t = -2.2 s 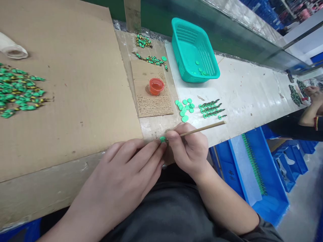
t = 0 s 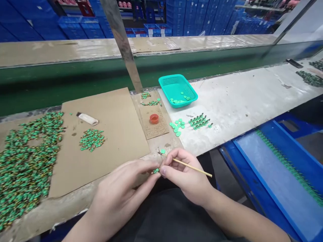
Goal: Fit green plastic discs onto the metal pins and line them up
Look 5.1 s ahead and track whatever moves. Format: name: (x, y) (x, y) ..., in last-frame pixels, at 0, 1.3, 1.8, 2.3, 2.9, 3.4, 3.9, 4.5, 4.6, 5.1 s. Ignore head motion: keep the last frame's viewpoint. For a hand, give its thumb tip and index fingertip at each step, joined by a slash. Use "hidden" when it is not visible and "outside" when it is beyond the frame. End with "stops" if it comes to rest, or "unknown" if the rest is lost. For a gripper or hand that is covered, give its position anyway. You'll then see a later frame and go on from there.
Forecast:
wooden applicator stick with metal tip: (187, 165) (183, 143) (186, 136) (188, 137) (184, 140) (181, 138) (181, 139) (176, 150) (185, 142) (187, 135)
small green and gold pin figure: (156, 171) (163, 151) (165, 150) (167, 151) (170, 153) (169, 153) (170, 153) (168, 152) stops
left hand: (155, 173)/(158, 169) (160, 149)/(161, 151) (163, 149)/(164, 150) (165, 151)/(167, 152) (166, 151)/(166, 154) (167, 151)/(167, 154) (167, 151)/(167, 154) (166, 152)/(168, 154) (166, 152)/(169, 154) (167, 153)/(166, 152)
right hand: (150, 177)/(166, 167) (182, 144)/(175, 141) (183, 140)/(182, 142) (183, 144)/(183, 146) (174, 148)/(172, 150) (168, 148)/(167, 144) (168, 148)/(167, 146) (170, 153)/(164, 150) (174, 148)/(171, 145) (174, 147)/(176, 153)

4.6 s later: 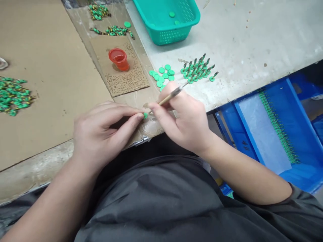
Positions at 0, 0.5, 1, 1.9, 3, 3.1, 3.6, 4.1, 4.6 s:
wooden applicator stick with metal tip: (169, 97) (174, 89) (169, 85) (149, 99) (187, 114) (189, 109) (178, 95) (169, 93) (169, 86)
green plastic disc: (145, 115) (146, 115) (147, 116) hidden (145, 124) (145, 116) (150, 117) stops
left hand: (140, 115)/(145, 118) (143, 117)/(142, 116) (142, 117)/(144, 116) (143, 114)/(146, 115) (137, 110)/(144, 117) (140, 114)/(145, 117) (145, 119)/(149, 117) (147, 118)/(148, 117) (144, 119)/(147, 119)
right hand: (147, 107)/(146, 104) (151, 108)/(157, 117) (138, 113)/(149, 118) (142, 110)/(140, 116) (168, 116)/(165, 122) (166, 115)/(164, 122) (155, 113)/(156, 119) (145, 111)/(156, 123) (144, 110)/(154, 121)

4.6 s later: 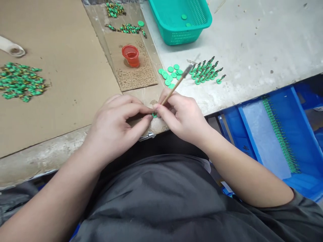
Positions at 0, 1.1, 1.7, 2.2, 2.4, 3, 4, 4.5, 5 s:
wooden applicator stick with metal tip: (178, 84) (183, 97) (182, 96) (197, 97) (247, 112) (237, 123) (239, 82) (239, 82) (263, 86)
green plastic disc: (155, 116) (154, 116) (154, 116) (155, 115) (154, 116) (201, 89) hidden hidden hidden
small green and gold pin figure: (153, 114) (152, 116) (152, 115) (153, 114) (151, 115) (201, 84) hidden hidden hidden
left hand: (150, 115)/(153, 115) (151, 116)/(150, 118) (150, 115)/(151, 119) (151, 114)/(151, 117) (149, 115)/(152, 114) (200, 82)/(195, 88) (222, 52)/(221, 51) (155, 78)/(166, 70) unknown
right hand: (152, 106)/(161, 117) (153, 112)/(159, 121) (152, 109)/(157, 120) (163, 108)/(167, 118) (199, 114)/(199, 122) (218, 120)/(214, 129) (226, 80)/(223, 83) (223, 79)/(217, 85) (234, 78)/(222, 88)

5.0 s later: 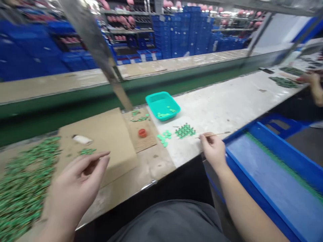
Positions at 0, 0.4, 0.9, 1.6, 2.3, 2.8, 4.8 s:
wooden applicator stick with metal tip: (215, 134) (195, 151) (191, 158) (173, 140) (167, 144) (164, 135) (144, 119)
green plastic disc: hidden hidden (164, 143) (148, 164) (144, 164) (144, 163) (146, 166)
right hand: (197, 134)/(196, 138) (187, 159)/(183, 162) (184, 160)/(186, 170) (167, 138)/(161, 142) (156, 143)/(158, 145) (157, 135)/(157, 141) (134, 128)/(138, 132)

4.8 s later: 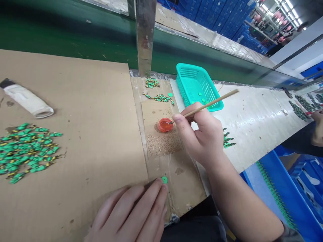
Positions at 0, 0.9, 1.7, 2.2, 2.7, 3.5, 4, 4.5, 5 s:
wooden applicator stick with metal tip: (203, 108) (222, 201) (220, 199) (227, 184) (187, 96) (182, 100) (229, 141) (224, 198) (220, 194)
green plastic disc: (165, 180) (168, 176) (168, 177) (168, 177) (165, 177) (165, 178) (166, 176) stops
left hand: (160, 211)/(169, 193) (160, 224)/(169, 199) (161, 224)/(169, 199) (158, 222)/(169, 198) (160, 213)/(170, 193) (159, 211)/(169, 194) (158, 218)/(171, 194) (158, 221)/(169, 197) (156, 222)/(170, 198)
right hand: (174, 116)/(178, 127) (178, 188)/(178, 201) (176, 187)/(176, 199) (187, 173)/(187, 186) (165, 107)/(179, 123) (164, 110)/(177, 125) (184, 145)/(188, 159) (177, 188)/(180, 203) (174, 186)/(178, 200)

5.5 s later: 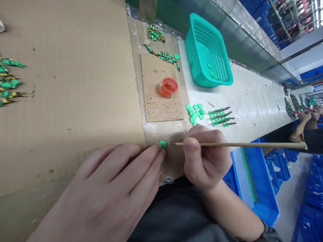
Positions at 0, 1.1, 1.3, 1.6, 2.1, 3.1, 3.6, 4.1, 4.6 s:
wooden applicator stick with metal tip: (237, 145) (185, 180) (188, 183) (195, 184) (194, 183) (204, 188) (219, 208) (242, 225) (216, 161)
green plastic disc: (163, 145) (166, 155) (167, 158) (164, 156) stops
small green and gold pin figure: hidden hidden hidden hidden hidden hidden hidden (202, 231) (172, 161)
left hand: (149, 180)/(165, 161) (123, 194)/(133, 173) unknown
right hand: (188, 141)/(187, 153) (166, 166)/(168, 171) (164, 174)/(172, 171) (173, 172)/(176, 174) (175, 167)/(177, 177) (184, 170)/(185, 182) (194, 185)/(192, 201) outside (215, 151)/(209, 142)

